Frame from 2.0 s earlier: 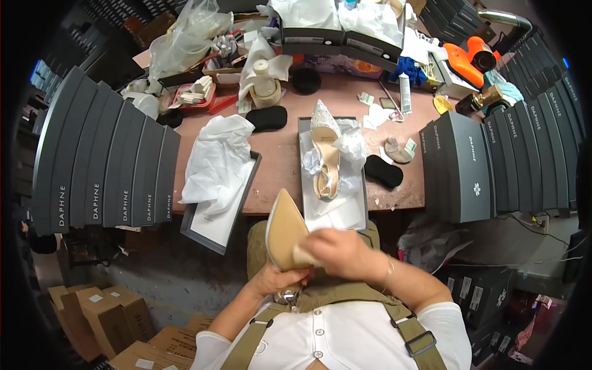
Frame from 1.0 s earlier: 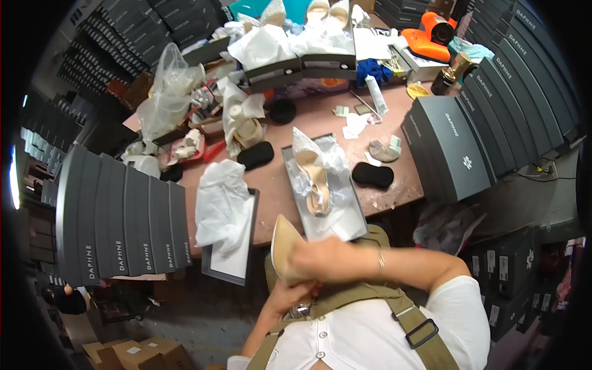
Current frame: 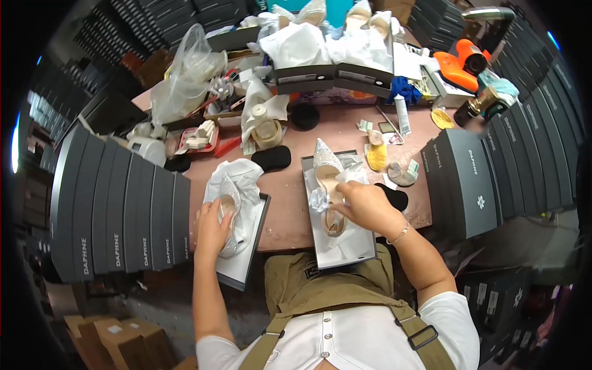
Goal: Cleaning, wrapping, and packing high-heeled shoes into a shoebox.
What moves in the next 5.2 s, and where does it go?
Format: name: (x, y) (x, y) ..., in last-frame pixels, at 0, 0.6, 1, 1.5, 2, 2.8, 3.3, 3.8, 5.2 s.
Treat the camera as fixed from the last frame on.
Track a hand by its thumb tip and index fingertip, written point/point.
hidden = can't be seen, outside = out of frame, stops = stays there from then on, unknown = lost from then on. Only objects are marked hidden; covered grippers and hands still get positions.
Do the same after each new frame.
silver glitter high-heeled shoe: (230, 213) (205, 250) stops
silver glitter high-heeled shoe: (328, 185) (351, 176) (330, 181) (320, 185) stops
translucent white wrapping sheet: (318, 199) (290, 193) (265, 239) (289, 254) (291, 244) (256, 246) (265, 238) (247, 242) (354, 267)
left hand: (234, 217)/(225, 202) (261, 188)/(258, 182) (241, 229)/(240, 227) (202, 221)/(199, 211) (283, 260)/(261, 230) (241, 239)/(236, 225) (254, 234)/(247, 219) (247, 240)/(228, 225) (291, 281)/(295, 270)
right hand: (335, 214)/(338, 194) (365, 204)/(358, 195) (331, 217)/(336, 192) (377, 251)/(371, 233) (312, 237)/(312, 238) (353, 241)/(358, 242) (356, 251)/(357, 250) (321, 304)/(306, 258) (384, 253)/(382, 241)

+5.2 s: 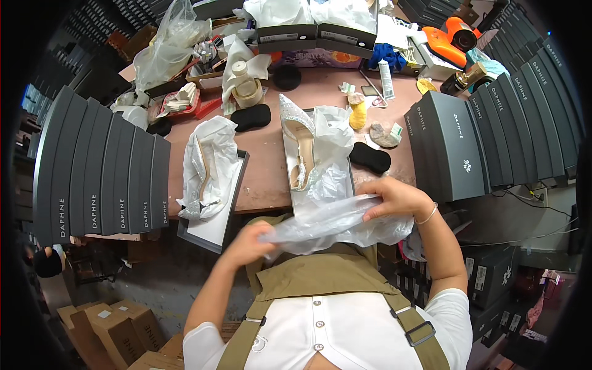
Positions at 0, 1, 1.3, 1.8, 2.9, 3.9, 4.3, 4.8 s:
silver glitter high-heeled shoe: (204, 174) (204, 174) (204, 174) (204, 174) (205, 173) (218, 182) (277, 261) (301, 270)
translucent white wrapping sheet: (333, 225) (312, 215) (306, 223) (265, 225) (276, 203) (293, 168) (269, 219) (272, 213)
left hand: (269, 243)/(273, 231) (226, 218)/(231, 216) (230, 215)/(232, 212) (213, 221)/(210, 198) (203, 194)/(200, 189) (219, 193)/(222, 184) (263, 251)/(282, 244) (282, 234)/(284, 221)
right hand: (365, 209)/(362, 198) (402, 199)/(399, 197) (393, 224)/(387, 207) (305, 234)/(306, 220) (309, 214)/(311, 210) (321, 185)/(314, 172) (288, 228)/(278, 210) (303, 241)/(305, 234)

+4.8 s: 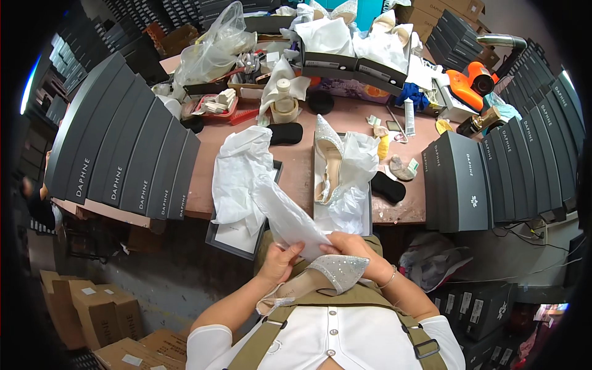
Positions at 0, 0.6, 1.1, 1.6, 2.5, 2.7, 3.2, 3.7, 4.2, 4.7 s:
silver glitter high-heeled shoe: (313, 280) (312, 280) (308, 259) (305, 251) (298, 241) (300, 246) (302, 246) (300, 234) (289, 224) (303, 239)
translucent white wrapping sheet: (296, 222) (309, 227) (295, 224) (298, 237) (320, 212) (322, 216) (327, 213) (329, 204) (315, 198) (298, 213)
left hand: (301, 243)/(303, 232) (296, 260)/(313, 237) (301, 250)/(305, 234) (299, 244)/(292, 229) (295, 229)/(295, 207) (285, 230)/(299, 218) (307, 234)/(306, 210) (299, 224)/(296, 207) (285, 217)/(277, 196) (283, 228)/(291, 212)
right hand: (322, 250)/(324, 245) (337, 242)/(330, 227) (346, 236)/(339, 229) (348, 216)/(345, 209) (322, 246)/(323, 242) (323, 253)/(318, 247) (322, 249)/(311, 240) (315, 248)/(315, 243) (329, 187)/(336, 188) (296, 248)/(296, 238)

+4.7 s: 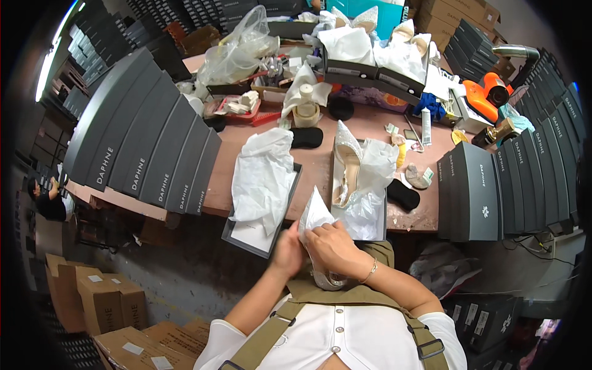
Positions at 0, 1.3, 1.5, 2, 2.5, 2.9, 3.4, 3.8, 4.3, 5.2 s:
silver glitter high-heeled shoe: (319, 240) (318, 245) (317, 240) (325, 238) (327, 238) (329, 233) (308, 230) (273, 177) (267, 170) (267, 170)
translucent white wrapping sheet: (316, 215) (312, 215) (309, 208) (325, 206) (327, 206) (332, 202) (301, 202) (278, 154) (269, 149) (269, 149)
translucent white wrapping sheet: (361, 214) (361, 214) (361, 214) (361, 214) (361, 214) (361, 214) (361, 214) (361, 214) (386, 221) (357, 225)
left hand: (301, 228)/(309, 214) (308, 230)/(303, 207) (311, 231)/(301, 201) (318, 227)/(314, 202) (323, 223)/(320, 198) (323, 223)/(315, 200) (300, 214)/(299, 194) (265, 168)/(259, 147) (341, 205)/(352, 171) (309, 211)/(307, 208)
right hand: (312, 249)/(313, 239) (323, 243)/(319, 236) (324, 220)/(324, 195) (336, 226)/(337, 199) (341, 230)/(338, 201) (344, 226)/(340, 196) (319, 225)/(314, 195) (380, 197)/(374, 182) (399, 222)/(395, 211) (414, 217)/(423, 197)

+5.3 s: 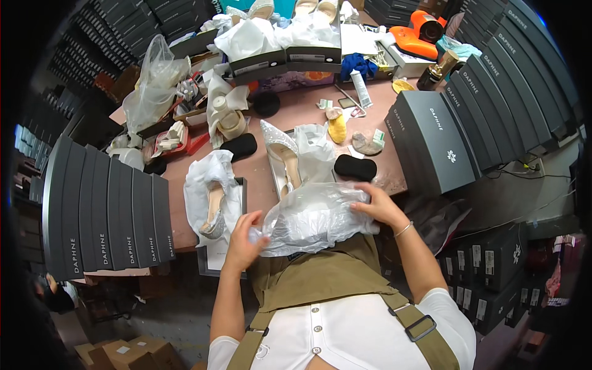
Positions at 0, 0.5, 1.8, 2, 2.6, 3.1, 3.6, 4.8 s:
silver glitter high-heeled shoe: (285, 158) (285, 158) (285, 158) (285, 158) (285, 158) (285, 158) (280, 165) (289, 292)
translucent white wrapping sheet: (313, 218) (311, 224) (304, 243) (310, 238) (296, 224) (254, 213) (268, 196) (256, 234)
left hand: (266, 226)/(260, 217) (240, 231)/(242, 230) (223, 232)/(231, 234) (232, 246)/(238, 239) (218, 225)/(224, 219) (189, 220)/(185, 214) (247, 211)/(250, 201) (247, 250)/(272, 248)
right hand: (353, 208)/(356, 185) (375, 195)/(373, 189) (404, 219)/(402, 216) (376, 208)/(368, 194) (387, 221)/(385, 203) (301, 191)/(298, 186) (298, 203)/(293, 205) (290, 241)/(267, 234)

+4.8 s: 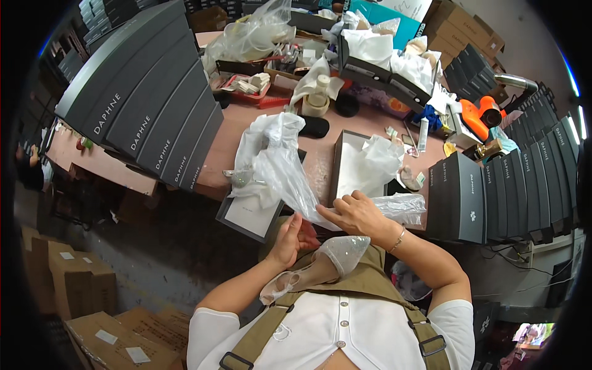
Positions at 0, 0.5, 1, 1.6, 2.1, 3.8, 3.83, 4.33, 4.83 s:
silver glitter high-heeled shoe: (314, 270) (317, 272) (325, 272) (328, 263) (337, 257) (335, 240) (334, 240) (327, 230) (331, 234)
translucent white wrapping sheet: (313, 202) (311, 211) (319, 220) (328, 219) (330, 212) (333, 204) (332, 205) (344, 206) (365, 213)
left hand: (293, 214)/(311, 224) (302, 215)/(309, 215) (297, 213)/(298, 205) (314, 228)/(318, 215) (324, 222)/(322, 213) (332, 229)/(335, 212) (331, 229)/(334, 212) (332, 212)/(335, 196) (331, 226)/(337, 205)
right hand: (339, 222)/(322, 207) (351, 222)/(342, 213) (357, 230)/(357, 226) (371, 233)/(371, 232) (364, 225)/(361, 222) (371, 203)/(366, 198) (371, 202)/(366, 197) (357, 205)/(347, 183) (355, 238)/(356, 236)

